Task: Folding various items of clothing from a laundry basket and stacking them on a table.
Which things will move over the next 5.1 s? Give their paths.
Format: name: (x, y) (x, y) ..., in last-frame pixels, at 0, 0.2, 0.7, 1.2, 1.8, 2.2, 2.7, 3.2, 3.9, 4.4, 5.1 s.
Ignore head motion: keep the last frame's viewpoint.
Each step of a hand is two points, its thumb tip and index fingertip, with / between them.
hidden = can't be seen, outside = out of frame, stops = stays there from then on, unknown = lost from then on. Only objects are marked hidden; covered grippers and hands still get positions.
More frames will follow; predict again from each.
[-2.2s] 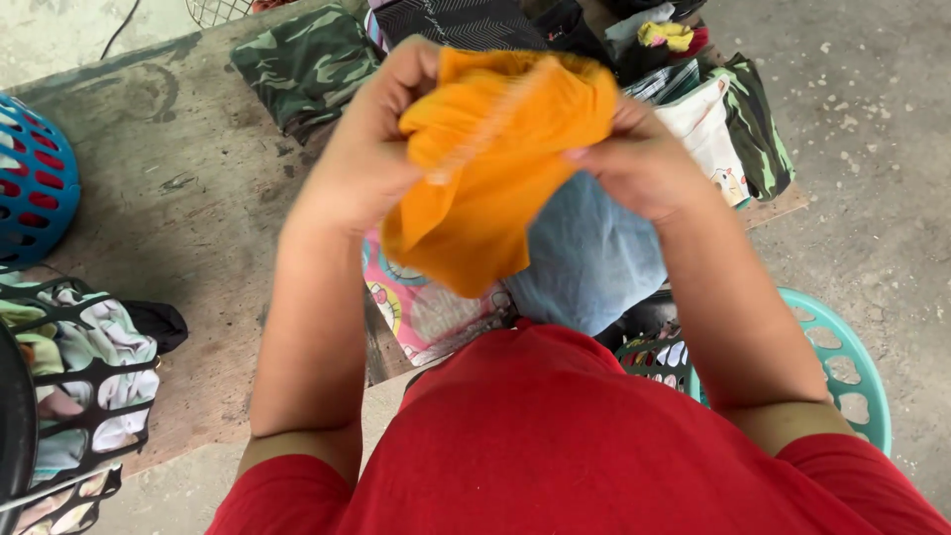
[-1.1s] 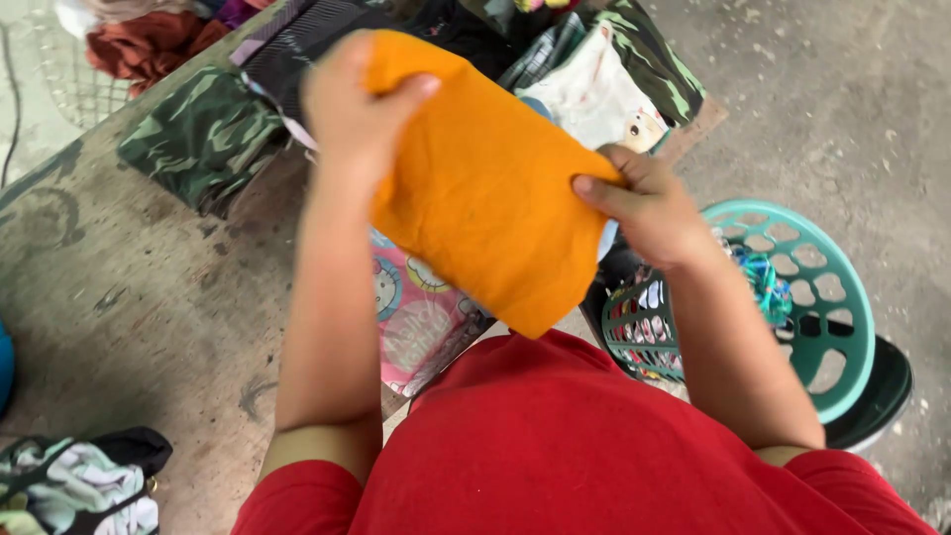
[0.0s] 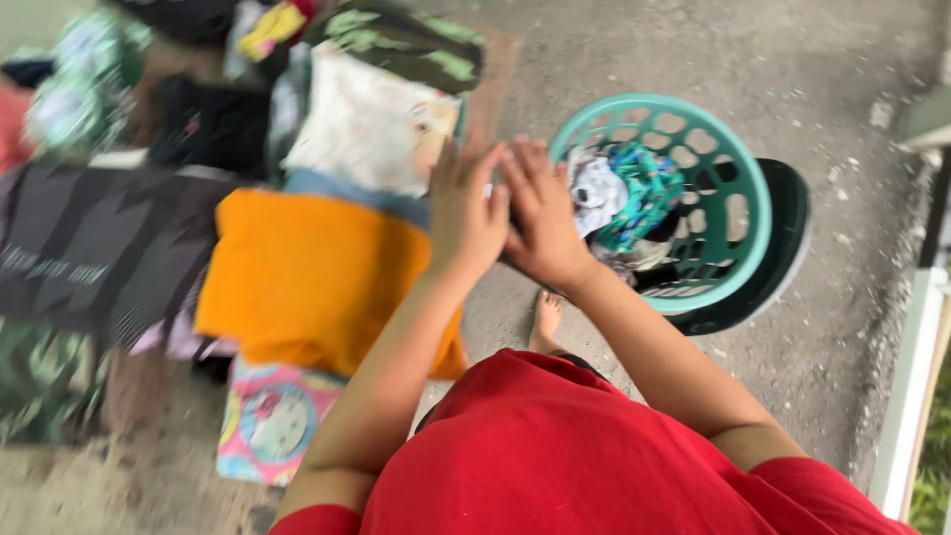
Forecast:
green Stitch-print garment: (642, 193) (642, 193) (618, 238) (651, 220) (408, 186) (380, 253) (400, 240) (429, 188) (344, 224) (316, 252) (304, 255)
left hand: (499, 192)/(496, 146) (607, 191)/(614, 157) (610, 224)/(615, 214) (637, 166)/(638, 172) (337, 178)/(310, 137) (290, 299)/(242, 231) (302, 331)/(141, 259) (439, 311)/(386, 273) (219, 299)/(263, 235) (121, 302)/(129, 249) (6, 306)/(38, 256)
right hand: (494, 229)/(501, 159) (604, 203)/(628, 148) (624, 245)/(639, 210) (661, 196)/(685, 177) (469, 240)/(387, 136) (369, 248)/(311, 183) (361, 198)/(401, 172) (358, 123)/(382, 75) (274, 88)/(289, 48) (365, 204)/(365, 205) (415, 217)/(345, 227)

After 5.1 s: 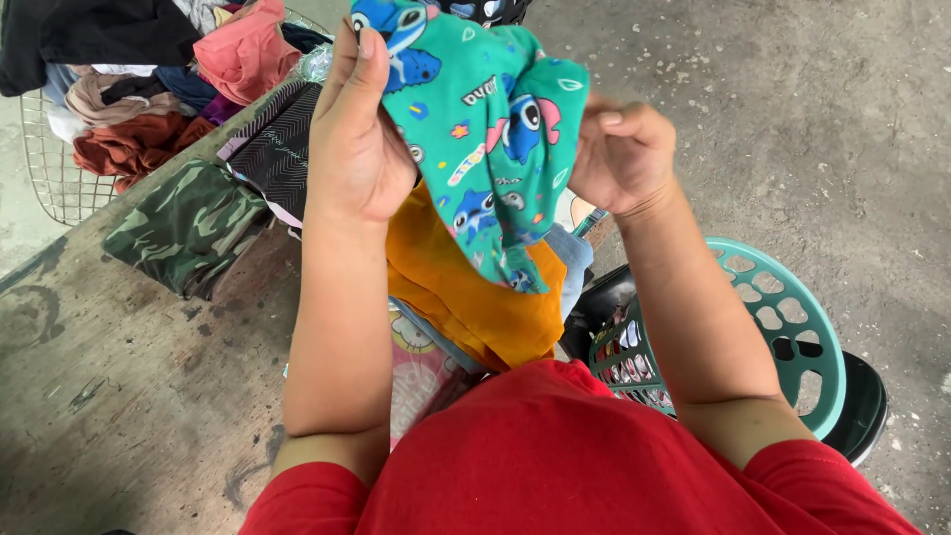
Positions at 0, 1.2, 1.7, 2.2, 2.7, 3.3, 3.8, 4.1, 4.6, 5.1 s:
green Stitch-print garment: (483, 141) (475, 124) (481, 110) (475, 105) (452, 191) (471, 248) (475, 203) (476, 202) (483, 234) (487, 244)
left hand: (367, 25)/(390, 11) (388, 52)/(350, 5) (418, 86)/outside (353, 38)/(331, 28) (359, 77)/(367, 89) (427, 285)/(425, 277) (451, 239)/(443, 208) (433, 282)/(445, 263) (458, 245)/(436, 211) (445, 224)/(424, 208)
right hand: (610, 119)/(550, 111) (575, 62)/outside (582, 50)/outside (606, 41)/outside (521, 77)/(533, 41) (561, 283)/(546, 263) (540, 242)/(553, 213) (542, 265)/(541, 245) (524, 267)/(535, 252) (543, 299)/(534, 297)

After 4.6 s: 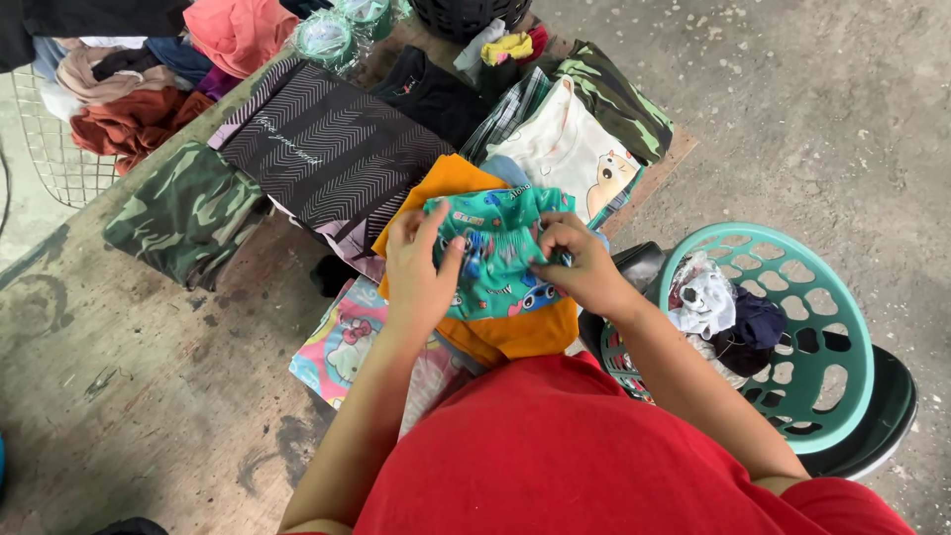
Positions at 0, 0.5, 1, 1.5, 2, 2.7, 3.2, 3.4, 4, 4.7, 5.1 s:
green Stitch-print garment: (498, 253) (505, 265) (504, 252) (500, 241) (627, 147) (630, 99) (652, 109) (586, 162) stops
grey patterned briefs with white trim: (700, 296) (700, 296) (700, 296) (700, 296) (700, 296) (700, 296) (700, 296) (700, 296) (682, 293) (621, 208) (487, 226)
left hand: (466, 247)/(443, 210) (452, 223)/(430, 206) (479, 280)/(447, 243) (470, 278)/(424, 230) (525, 171)/(489, 110) (524, 101)/(527, 77) (533, 106)/(539, 73) (656, 153)/(678, 127) (662, 342)/(669, 309) (531, 185)/(552, 159) (380, 243)/(426, 206)
right hand: (534, 268)/(547, 253) (554, 304)/(545, 303) (534, 258)/(534, 237) (517, 287)/(536, 238) (573, 149)/(566, 149) (527, 181)/(535, 123) (529, 189)/(546, 130) (633, 216)/(655, 178) (666, 333)/(673, 321) (694, 185)/(677, 191) (587, 97)/(559, 106)

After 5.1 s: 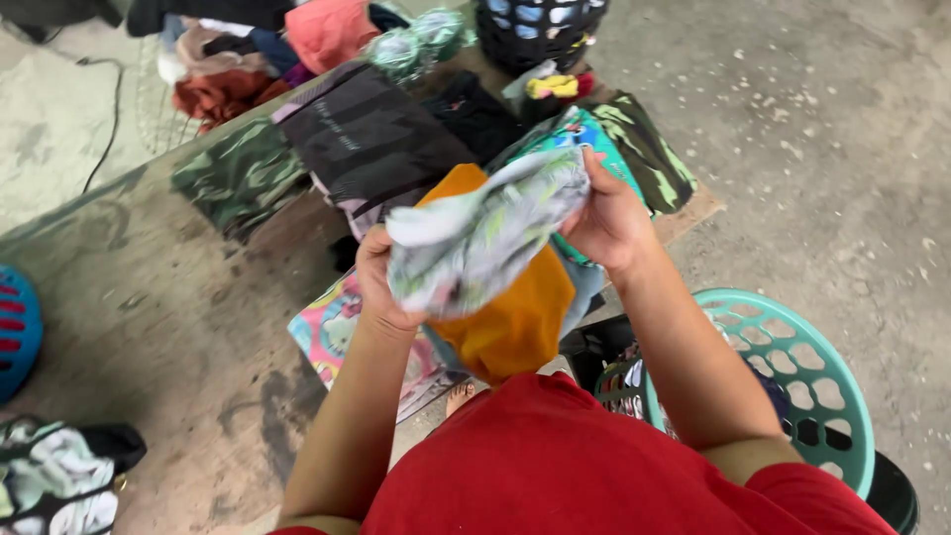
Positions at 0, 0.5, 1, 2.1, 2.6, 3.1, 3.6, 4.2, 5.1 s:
grey patterned briefs with white trim: (487, 235) (480, 264) (473, 282) (483, 267) (479, 288) (480, 304) (487, 303) (489, 312) (499, 289)
left hand: (398, 230)/(442, 209) (392, 278)/(394, 264) (363, 275)/(371, 259) (365, 237)/(354, 229) (411, 276)/(406, 256) (418, 305)/(419, 302) (471, 311)/(443, 298) (466, 312)/(455, 297) (494, 283)/(503, 243)
right hand: (595, 150)/(570, 152) (556, 218)/(563, 226) (605, 232)/(593, 235) (588, 197)/(583, 182) (534, 248)/(533, 229) (528, 278)/(527, 272) (519, 283)/(511, 255) (514, 308)/(531, 291) (510, 332)/(520, 320)

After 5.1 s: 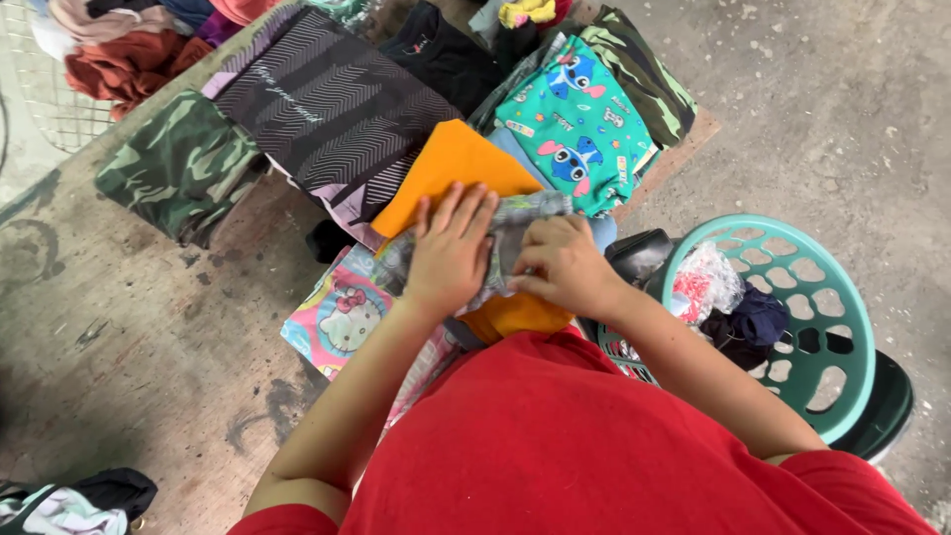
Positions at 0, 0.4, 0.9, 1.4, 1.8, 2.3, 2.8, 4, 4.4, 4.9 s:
grey patterned briefs with white trim: (498, 245) (504, 256) (495, 267) (507, 249) (514, 246) (517, 220) (517, 243) (485, 219) (461, 210) (502, 213)
left hand: (491, 240)/(495, 196) (499, 244)/(497, 197) (474, 250)/(474, 231) (490, 249)/(476, 226) (506, 247)/(496, 231) (475, 242)/(497, 213) (506, 270)/(501, 255) (482, 222)/(471, 202) (467, 228)/(450, 199) (483, 248)/(460, 178)
right hand: (515, 288)/(523, 274) (546, 295)/(551, 285) (516, 245)/(512, 217) (539, 213)/(546, 186) (536, 213)/(531, 179) (527, 253)/(508, 216) (551, 181)/(520, 193) (525, 197)/(508, 202) (477, 257)/(481, 222) (511, 217)/(507, 191)

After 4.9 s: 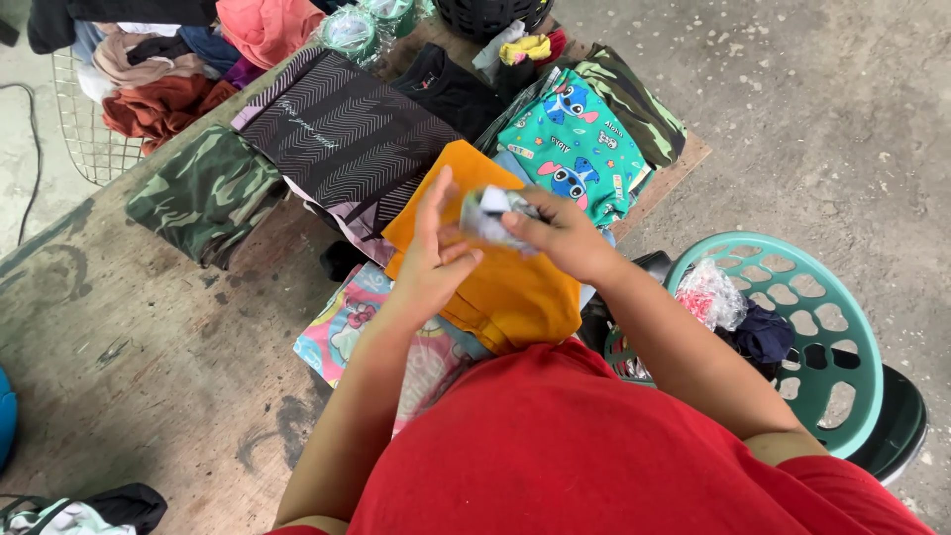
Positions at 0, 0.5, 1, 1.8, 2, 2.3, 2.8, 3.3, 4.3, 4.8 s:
grey patterned briefs with white trim: (496, 217) (503, 221) (503, 214) (503, 223) (518, 204) (521, 214) (501, 221) (514, 208) (520, 232) (516, 227)
left hand: (478, 252)/(454, 183) (495, 241)/(478, 185) (493, 236)/(474, 200) (497, 238)/(496, 236) (496, 227)/(490, 218) (471, 207)/(480, 208) (489, 226)/(464, 215) (494, 220)/(464, 192) (472, 220)/(496, 208) (514, 243)/(500, 228)
right hand: (506, 221)/(501, 196) (503, 247)/(509, 217) (537, 205)/(516, 199) (533, 213)/(521, 196) (547, 199)/(540, 184) (573, 185)/(539, 199) (519, 227)/(526, 215) (562, 200)/(535, 192) (567, 198)/(527, 209) (536, 209)/(531, 195)

